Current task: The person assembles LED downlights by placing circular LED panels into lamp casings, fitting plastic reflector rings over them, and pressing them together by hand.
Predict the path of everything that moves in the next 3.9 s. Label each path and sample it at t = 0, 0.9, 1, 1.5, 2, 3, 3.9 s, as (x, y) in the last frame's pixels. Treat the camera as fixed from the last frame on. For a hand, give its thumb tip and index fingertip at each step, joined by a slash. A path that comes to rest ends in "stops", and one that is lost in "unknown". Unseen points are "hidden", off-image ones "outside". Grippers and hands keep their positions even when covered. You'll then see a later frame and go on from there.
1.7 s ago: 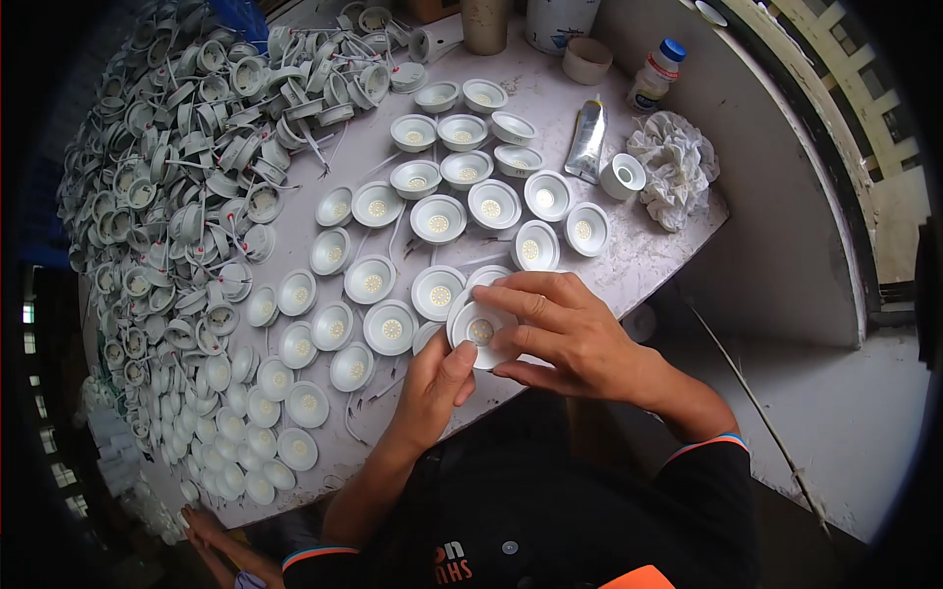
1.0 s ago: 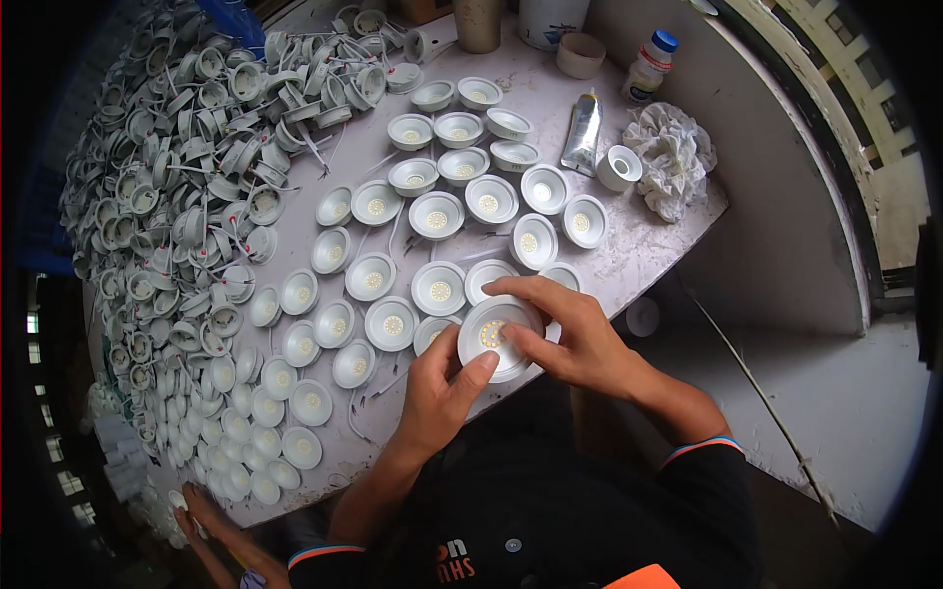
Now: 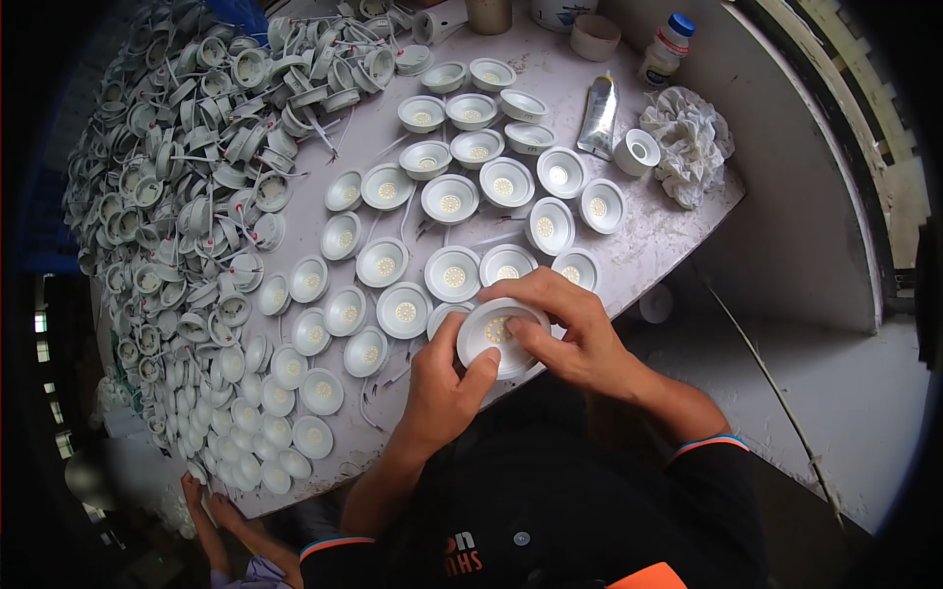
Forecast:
white LED lamp casing: (501, 337) (362, 406) (376, 398) stops
white plastic reflector ring: (501, 334) (362, 406) (376, 398) stops
white LED lamp casing: (243, 272) (243, 272) (243, 272) (243, 272) (246, 271) (469, 372) (469, 356)
left hand: (492, 350)/(485, 325) (357, 420)/(347, 409) (368, 413)/(357, 402) (316, 395)/(294, 381) (228, 267)/(223, 262) (393, 389)/(370, 326) (435, 372)/(428, 354)
right hand: (520, 327)/(491, 291) (469, 379)/(450, 352) (468, 375)/(449, 349) (463, 353)/(448, 332) (454, 328)/(441, 309) (454, 362)/(435, 337) (454, 354)/(446, 333)

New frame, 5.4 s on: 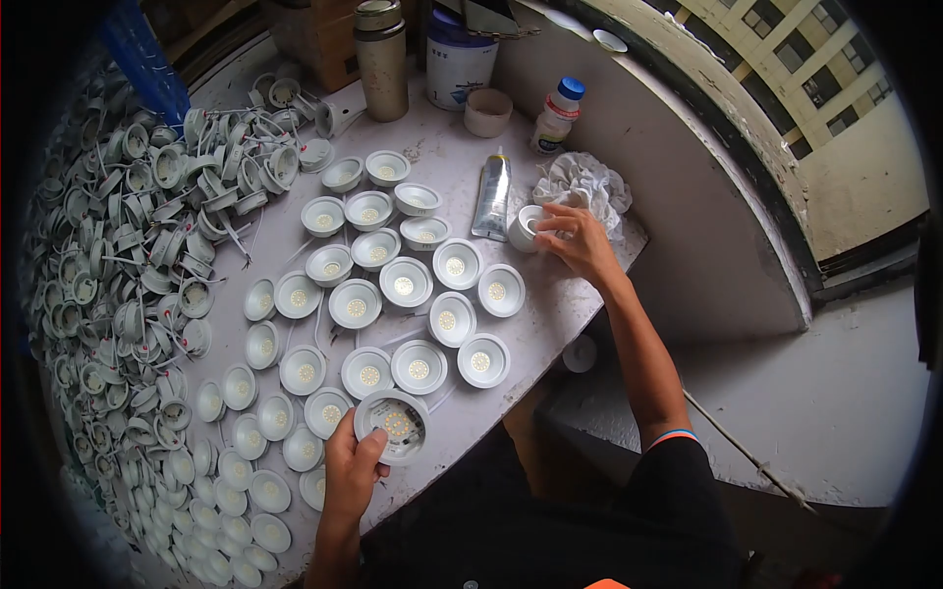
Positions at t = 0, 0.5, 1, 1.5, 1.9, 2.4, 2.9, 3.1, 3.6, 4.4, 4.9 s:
white LED lamp casing: (392, 427) (393, 435) (385, 447) (383, 458) (393, 460) (414, 462) (413, 454) (411, 450) (206, 323) (227, 320) (227, 320)
white plastic reflector ring: (533, 222) (551, 210) (457, 343) (385, 450) (398, 452) (416, 455) (415, 449) (413, 445) (207, 322) (227, 318) (227, 318)
white LED lamp casing: hidden hidden hidden hidden hidden hidden hidden hidden hidden (123, 327) (190, 409)
left hand: (379, 431)/(386, 418) (380, 437)/(389, 425) (372, 448)/(387, 441) (349, 456)/(380, 452) (386, 473)/(381, 443) (408, 471)/(398, 445) (409, 461)/(401, 437) (398, 459)/(393, 436) (200, 324)/(208, 329) (132, 328)/(120, 319) (197, 443)/(186, 440)
right hand: (539, 241)/(540, 225) (563, 224)/(563, 218) (483, 354)/(479, 345) (432, 469)/(407, 465) (434, 470)/(404, 444) (430, 454)/(401, 419) (425, 448)/(399, 415) (417, 443)/(391, 409) (400, 420)/(382, 393) (379, 415)/(364, 397) (351, 400)/(332, 378)

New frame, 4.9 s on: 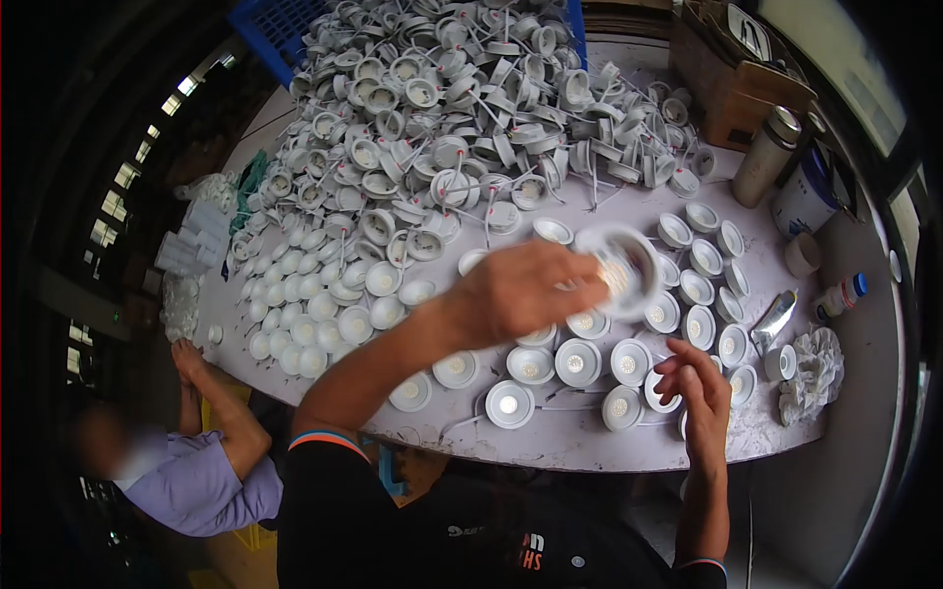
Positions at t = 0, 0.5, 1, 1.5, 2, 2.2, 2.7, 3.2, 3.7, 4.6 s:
white LED lamp casing: (617, 274) (660, 411) (663, 439) (664, 410) (665, 405) (643, 404) (643, 397) (650, 395) (676, 409) (679, 425)
white plastic reflector ring: (784, 362) (784, 362) (784, 362) (784, 362) (784, 362) (788, 362) (782, 363) (800, 355) (662, 405) (659, 426)
left hand: (571, 294)/(594, 287) (634, 429)/(659, 377) (641, 436)/(645, 437) (646, 409)/(651, 397) (658, 401)/(661, 401) (638, 397)/(639, 397) (635, 391)/(639, 395) (644, 390)/(644, 395) (663, 391)/(671, 408) (663, 426)/(666, 417)
right hand: (687, 369)/(671, 345) (686, 395)/(675, 378) (699, 401)/(681, 381) (687, 394)/(682, 375) (743, 379)/(738, 362) (791, 363)/(801, 350) (783, 372)/(796, 355) (798, 370)/(801, 364) (679, 435)/(694, 425) (699, 418)/(700, 390)

